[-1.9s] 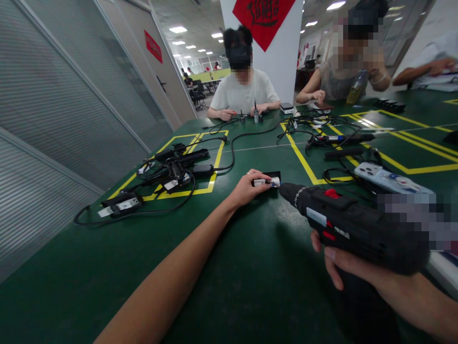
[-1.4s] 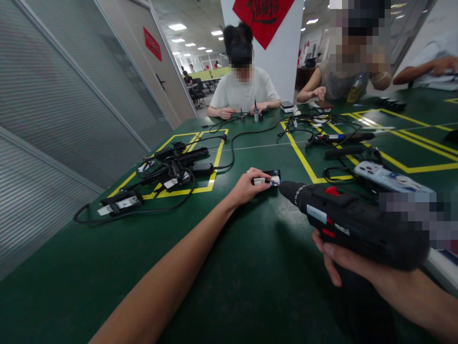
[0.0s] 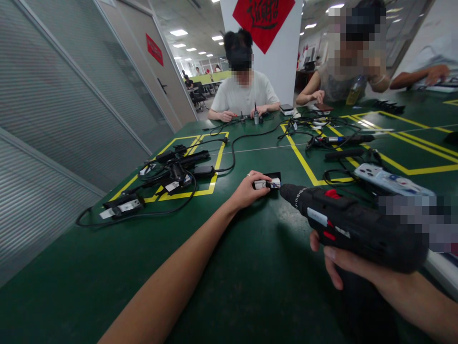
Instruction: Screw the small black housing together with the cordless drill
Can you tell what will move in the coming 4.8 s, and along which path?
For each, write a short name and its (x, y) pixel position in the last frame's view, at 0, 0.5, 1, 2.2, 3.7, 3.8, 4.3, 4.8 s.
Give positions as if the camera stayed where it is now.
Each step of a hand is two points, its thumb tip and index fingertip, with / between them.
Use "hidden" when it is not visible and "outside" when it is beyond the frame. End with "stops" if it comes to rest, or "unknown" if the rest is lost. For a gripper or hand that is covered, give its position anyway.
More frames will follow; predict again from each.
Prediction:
right hand: (326, 247)/(317, 247) (327, 249)/(324, 255) (328, 247)/(331, 265) (324, 243)/(317, 242) (321, 243)/(319, 242) (320, 244)/(318, 240) (321, 242)/(321, 249) (323, 245)/(324, 259)

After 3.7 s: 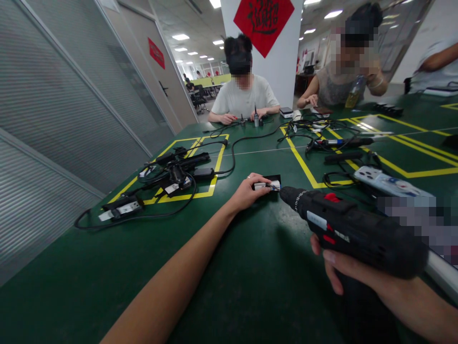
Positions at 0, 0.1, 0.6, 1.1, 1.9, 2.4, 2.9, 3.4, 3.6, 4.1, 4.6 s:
right hand: (321, 247)/(318, 245) (320, 248)/(318, 244) (321, 246)/(320, 253) (323, 249)/(324, 263) (318, 248)/(319, 254) (322, 247)/(319, 251) unknown

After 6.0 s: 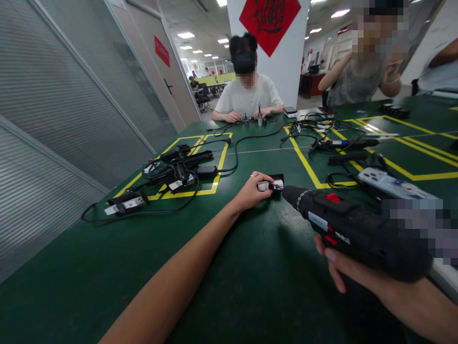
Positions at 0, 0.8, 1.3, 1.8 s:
right hand: (328, 250)/(327, 257) (329, 249)/(327, 257) (328, 251)/(329, 260) (328, 248)/(320, 249)

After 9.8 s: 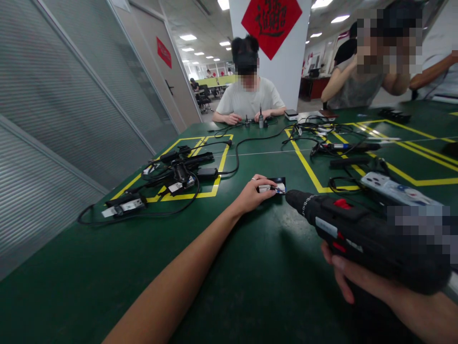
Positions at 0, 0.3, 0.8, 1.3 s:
right hand: (324, 252)/(326, 266) (326, 257)/(323, 257) unknown

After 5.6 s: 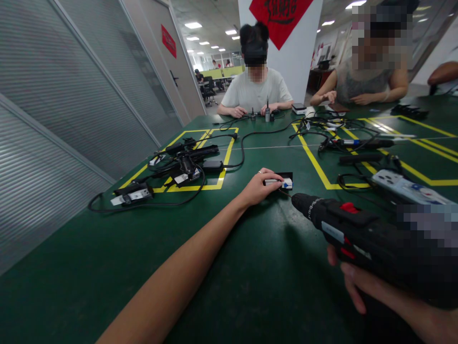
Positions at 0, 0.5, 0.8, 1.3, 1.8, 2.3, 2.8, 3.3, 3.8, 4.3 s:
black and red cordless drill: hidden hidden hidden (373, 252) (368, 250) (374, 249) (375, 251) (375, 244) (376, 238) (374, 237)

